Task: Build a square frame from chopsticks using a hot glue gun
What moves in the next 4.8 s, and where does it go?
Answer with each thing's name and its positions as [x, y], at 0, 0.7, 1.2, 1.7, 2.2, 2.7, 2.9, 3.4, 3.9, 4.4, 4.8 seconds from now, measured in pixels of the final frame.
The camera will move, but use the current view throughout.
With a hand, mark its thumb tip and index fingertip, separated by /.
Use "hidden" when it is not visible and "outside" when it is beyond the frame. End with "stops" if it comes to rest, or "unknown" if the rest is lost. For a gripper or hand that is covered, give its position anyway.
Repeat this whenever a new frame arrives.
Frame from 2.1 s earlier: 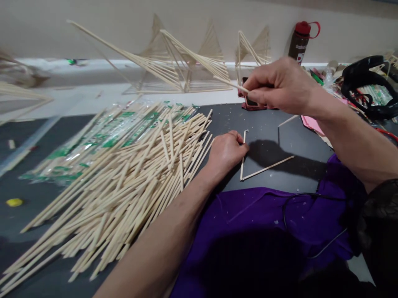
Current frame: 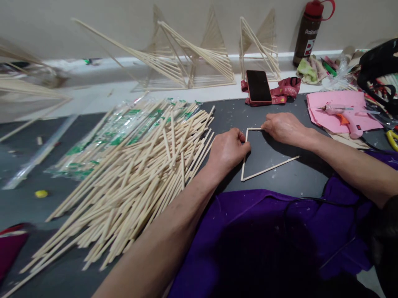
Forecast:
wooden chopstick: [272, 168] [272, 168] [272, 168] [272, 168] [272, 168] [272, 168] [272, 168] [265, 163] [267, 160] [267, 160] [271, 154]
wooden chopstick: hidden hidden hidden hidden hidden hidden hidden hidden hidden [332, 152] [325, 148]
left hand: [244, 144]/[245, 143] [244, 144]/[245, 144] [238, 132]/[239, 130] [247, 130]/[248, 128] [247, 128]/[249, 127] [246, 129]/[249, 128] [247, 129]/[250, 128] [226, 109]/[224, 118] [240, 120]/[241, 118] [250, 128]/[250, 129] [267, 161]/[263, 162]
right hand: [267, 127]/[267, 134] [270, 128]/[266, 132] [269, 128]/[264, 129] [268, 127]/[263, 129] [267, 126]/[263, 129] [267, 128]/[263, 131] [267, 127]/[263, 131] [267, 126]/[261, 127] [269, 115]/[258, 113] [310, 124]/[300, 127] [322, 143]/[320, 144]

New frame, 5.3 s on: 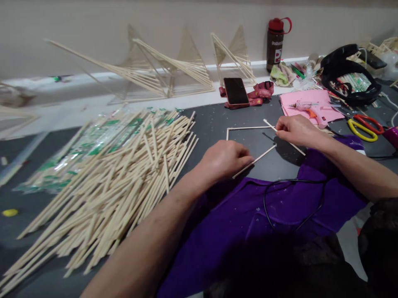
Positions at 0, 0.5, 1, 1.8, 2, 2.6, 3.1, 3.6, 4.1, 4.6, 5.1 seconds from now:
wooden chopstick: [250, 127] [250, 127] [250, 128] [250, 128] [250, 126] [247, 121] [246, 121] [245, 123] [235, 120] stops
wooden chopstick: [228, 137] [226, 152] [226, 152] [226, 151] [226, 150] [223, 146] [223, 145] [221, 130] stops
wooden chopstick: [255, 161] [250, 160] [250, 160] [250, 160] [250, 160] [250, 160] [250, 160] [250, 160] [254, 159] [261, 169] [261, 169]
wooden chopstick: [284, 137] [294, 147] [295, 147] [295, 147] [295, 147] [295, 147] [295, 147] [295, 147] [288, 143] [256, 144] [254, 156]
left hand: [249, 159]/[247, 164] [230, 149]/[221, 157] [226, 148]/[223, 155] [226, 149]/[226, 155] [225, 148]/[225, 154] [226, 145]/[224, 149] [226, 146]/[222, 151] [219, 136]/[214, 145] [252, 160]/[250, 163] [252, 131]/[246, 133] [256, 137]/[252, 145]
right hand: [280, 133]/[277, 133] [284, 141]/[288, 141] [260, 126]/[258, 127] [259, 125]/[256, 126] [258, 124]/[255, 125] [256, 118]/[254, 121] [257, 119]/[254, 121] [264, 116]/[262, 116] [285, 138]/[286, 140] [248, 141]/[257, 145] [238, 127]/[239, 131]

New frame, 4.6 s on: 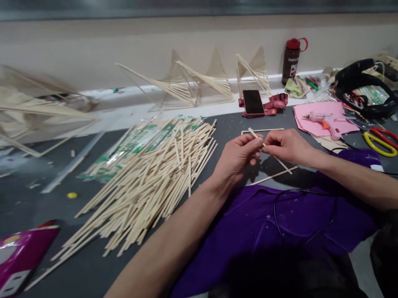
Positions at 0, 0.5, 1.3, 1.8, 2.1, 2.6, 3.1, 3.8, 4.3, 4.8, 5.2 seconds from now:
wooden chopstick: [271, 151] [269, 163] [266, 170] [268, 173] [254, 175] [250, 168] [257, 173] [250, 162] [256, 160] [244, 149] [240, 150]
left hand: [267, 139]/[261, 141] [271, 146]/[267, 153] [272, 147]/[265, 155] [274, 151]/[267, 160] [270, 149]/[264, 154] [268, 145]/[261, 150] [267, 150]/[262, 157] [259, 138]/[256, 143] [262, 138]/[257, 144] [244, 129]/[243, 132] [244, 131]/[243, 133]
right hand: [263, 149]/[271, 153] [255, 136]/[256, 139] [259, 137]/[256, 142] [261, 139]/[262, 146] [263, 138]/[262, 141] [266, 127]/[264, 136] [267, 137]/[265, 142] [270, 138]/[276, 144] [261, 155]/[266, 160] [306, 142]/[303, 142] [289, 157]/[291, 162]

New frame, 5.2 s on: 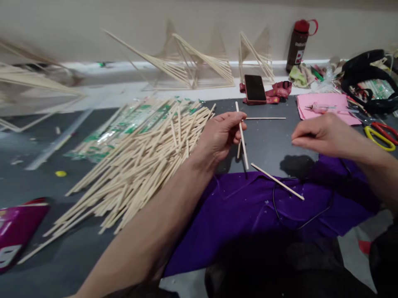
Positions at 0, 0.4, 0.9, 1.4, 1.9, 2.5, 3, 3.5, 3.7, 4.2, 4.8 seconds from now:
wooden chopstick: [266, 118] [266, 118] [266, 118] [266, 118] [266, 118] [266, 118] [272, 125] [277, 129] [287, 136] [268, 124] [268, 124]
wooden chopstick: [239, 142] [239, 142] [239, 142] [239, 142] [239, 142] [239, 142] [248, 152] [253, 150] [259, 149] [256, 149] [243, 144]
wooden chopstick: [277, 181] [274, 148] [259, 131] [260, 129] [257, 124] [218, 141] [219, 155] [230, 130] [253, 147] [252, 144] [238, 138]
wooden chopstick: [242, 136] [230, 129] [228, 127] [222, 119] [209, 112] [213, 123] [217, 126] [227, 131] [250, 149] [250, 147] [237, 135]
left hand: [247, 116]/[245, 118] [243, 105]/[242, 112] [254, 113]/[245, 120] [252, 112]/[241, 121] [242, 92]/[233, 104] [237, 99]/[233, 110] [242, 115]/[244, 127] [241, 141]/[234, 149] [261, 152]/[248, 157] [255, 150]/[249, 154] [243, 142]/[238, 147]
right hand: [292, 145]/[293, 152] [272, 155]/[279, 161] [269, 149]/[274, 155] [278, 150]/[272, 152] [278, 148]/[276, 148] [287, 165]/[286, 171] [238, 142]/[240, 141] [296, 142]/[296, 145] [305, 144]/[303, 149] [341, 104]/[334, 106] [356, 33]/[356, 28]

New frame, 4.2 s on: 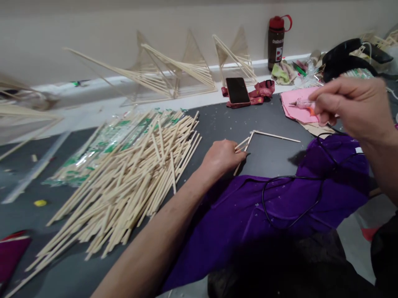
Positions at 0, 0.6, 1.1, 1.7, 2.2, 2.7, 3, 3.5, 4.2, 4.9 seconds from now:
wooden chopstick: [277, 137] [277, 137] [277, 137] [247, 121] stops
wooden chopstick: [244, 151] [230, 148] [229, 147] [228, 146] [227, 146] [227, 145] [227, 145] [224, 131] stops
wooden chopstick: [238, 147] [223, 142] [224, 142] [224, 143] [225, 143] [224, 143] [224, 142] [214, 136] [197, 136] [228, 144]
wooden chopstick: [237, 150] [222, 140] [222, 139] [223, 139] [224, 140] [222, 140] [222, 139] [211, 134] [192, 131] [220, 141]
left hand: [243, 152]/[238, 157] [230, 146]/[225, 152] [228, 145]/[224, 151] [229, 145]/[226, 152] [228, 144]/[226, 151] [231, 143]/[225, 150] [230, 144]/[226, 152] [225, 138]/[219, 146] [209, 113]/[212, 116] [225, 117]/[242, 115]
right hand: [315, 98]/[307, 100] [316, 23]/[313, 18] unknown

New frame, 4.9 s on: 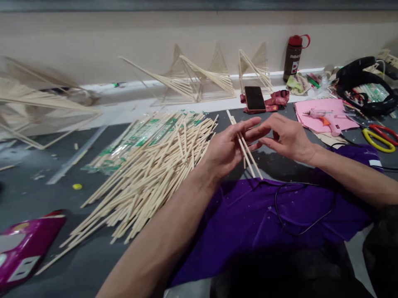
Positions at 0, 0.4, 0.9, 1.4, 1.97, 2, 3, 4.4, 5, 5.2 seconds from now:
wooden chopstick: [247, 147] [258, 160] [253, 159] [255, 164] [263, 148] [265, 144] [257, 141] [258, 143] [259, 144] [260, 146]
wooden chopstick: [241, 144] [254, 156] [250, 156] [253, 160] [256, 143] [257, 140] [251, 137] [251, 137] [254, 139] [254, 140]
left hand: [247, 123]/[261, 122] [272, 140]/[278, 149] [273, 140]/[273, 147] [274, 147]/[275, 155] [275, 127]/[276, 137] [276, 126]/[278, 134] [264, 123]/[270, 130] [265, 125]/[270, 133] [269, 127]/[272, 134] [270, 128]/[274, 136]
right hand: [261, 139]/[258, 138] [259, 132]/[257, 131] [267, 130]/[264, 134] [282, 125]/[277, 130] [289, 148]/[289, 154] [287, 147]/[287, 153] [306, 151]/[305, 153] [318, 149]/[313, 152] [335, 72]/[333, 70] [322, 82]/[316, 87]

